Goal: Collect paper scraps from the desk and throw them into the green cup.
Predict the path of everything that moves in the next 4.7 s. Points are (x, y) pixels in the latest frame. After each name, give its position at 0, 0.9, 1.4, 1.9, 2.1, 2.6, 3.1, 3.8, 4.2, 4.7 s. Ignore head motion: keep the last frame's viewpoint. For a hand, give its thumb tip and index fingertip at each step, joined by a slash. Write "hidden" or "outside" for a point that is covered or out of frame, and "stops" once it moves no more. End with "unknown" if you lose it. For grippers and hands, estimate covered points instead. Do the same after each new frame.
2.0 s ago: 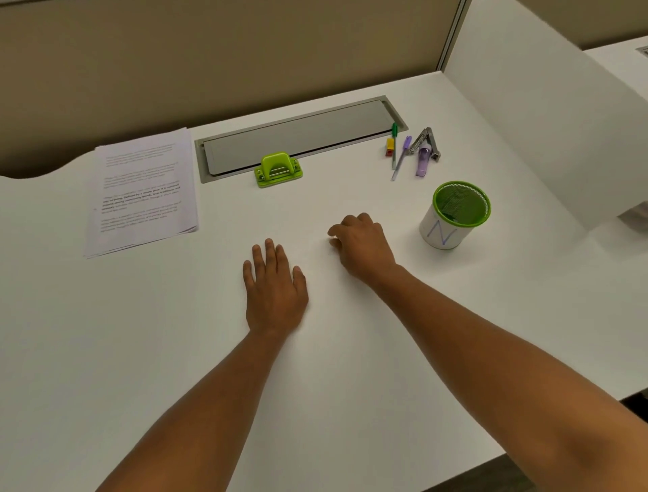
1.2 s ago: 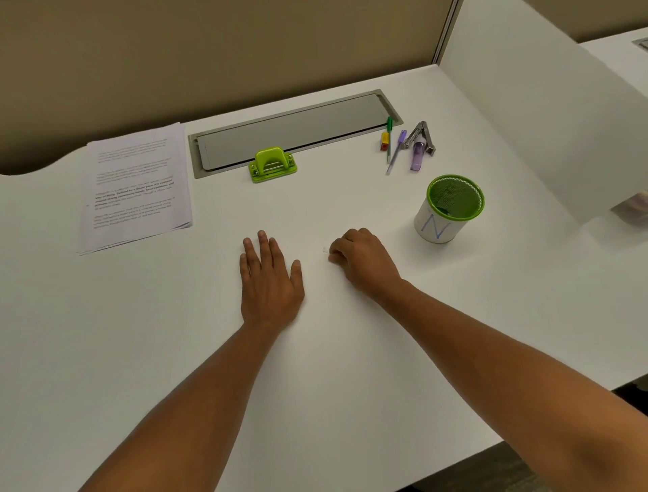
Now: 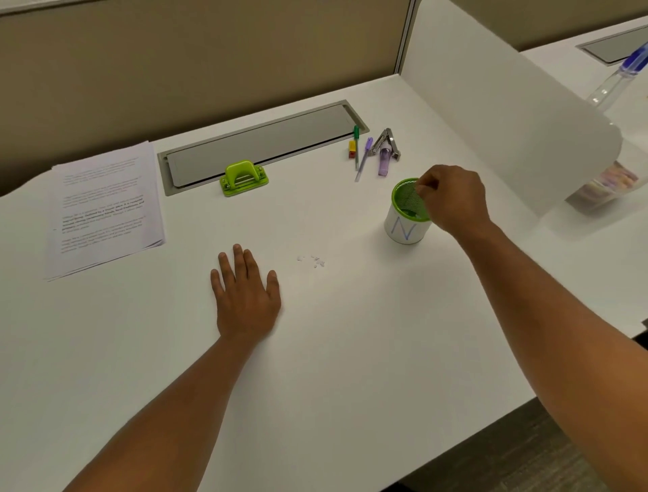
right hand: (427, 183)/(421, 184) (324, 244)/(320, 240) (317, 273)/(308, 254) (320, 269)/(320, 247) (307, 278)/(312, 250) (307, 260)/(316, 235) (337, 262)/(338, 255) (307, 257)/(315, 260) (327, 258)/(324, 258) (386, 171)/(389, 178)

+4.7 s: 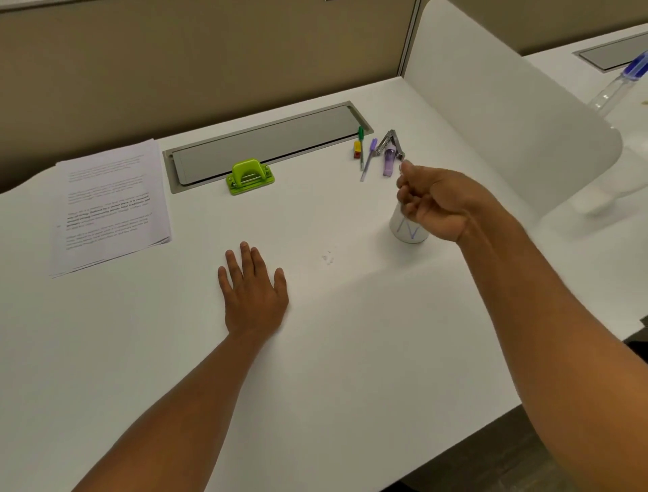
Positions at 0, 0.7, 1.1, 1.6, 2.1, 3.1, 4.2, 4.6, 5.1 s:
small paper scraps: (328, 258) (328, 258) (328, 258) (329, 257) (324, 261) (341, 254) (346, 257) (345, 252) (334, 253)
right hand: (396, 170)/(399, 176) (433, 181)/(425, 182) (386, 194)/(379, 188) (349, 269)/(334, 250) (330, 259)/(334, 260) (403, 169)/(405, 174) (348, 252)/(353, 255) (352, 246)/(356, 253) (417, 176)/(420, 188)

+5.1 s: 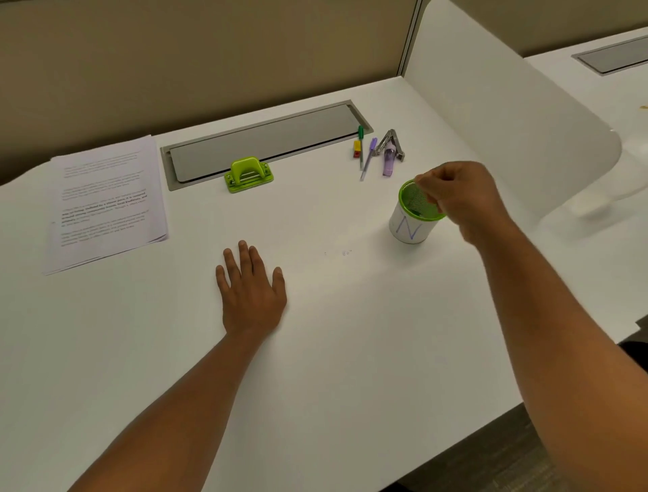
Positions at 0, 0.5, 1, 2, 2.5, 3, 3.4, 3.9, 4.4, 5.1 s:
small paper scraps: (342, 253) (342, 253) (342, 253) (342, 253) (342, 253) (342, 253) (342, 253) (342, 253) (342, 253) (325, 253)
right hand: (418, 177)/(420, 188) (436, 174)/(428, 172) (442, 183)/(430, 177) (324, 275)/(349, 248) (306, 275)/(326, 246) (304, 278)/(318, 249) (411, 175)/(402, 181) (430, 183)/(425, 181) (352, 260)/(348, 262) (340, 252)/(338, 251)

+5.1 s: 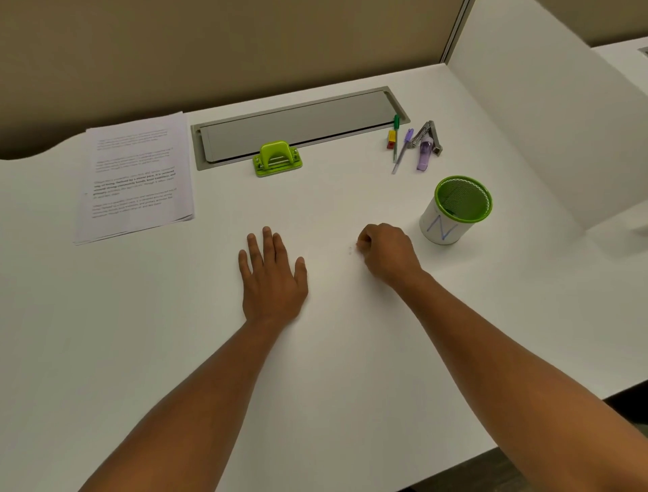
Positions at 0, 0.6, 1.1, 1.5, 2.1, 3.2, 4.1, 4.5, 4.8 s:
small paper scraps: (355, 249) (366, 236) (359, 249) (359, 249) (359, 249) (363, 235) (359, 246) stops
right hand: (366, 247)/(363, 246) (373, 238)/(366, 241) (480, 178)/(475, 180) (424, 210)/(419, 209) (369, 251)/(384, 253) (367, 227)/(372, 234) (467, 182)/(460, 185) (370, 244)/(368, 241) (366, 243)/(365, 243)

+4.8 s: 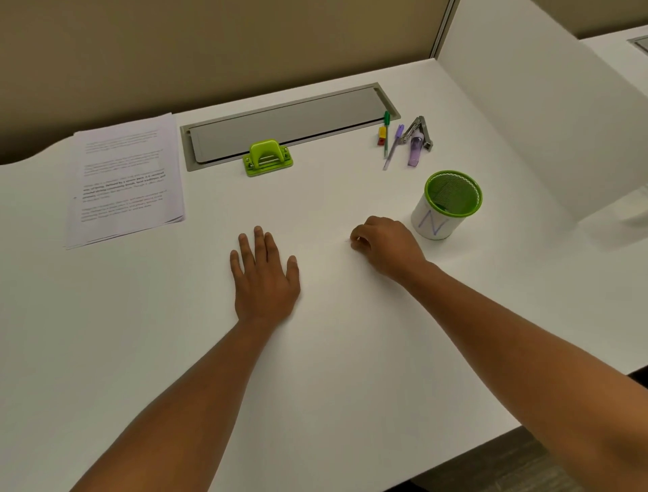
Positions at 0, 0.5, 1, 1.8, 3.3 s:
right hand: (358, 240)/(357, 240) (393, 203)/(388, 206) (466, 176)/(456, 175) (352, 240)/(359, 237) (479, 179)/(472, 177)

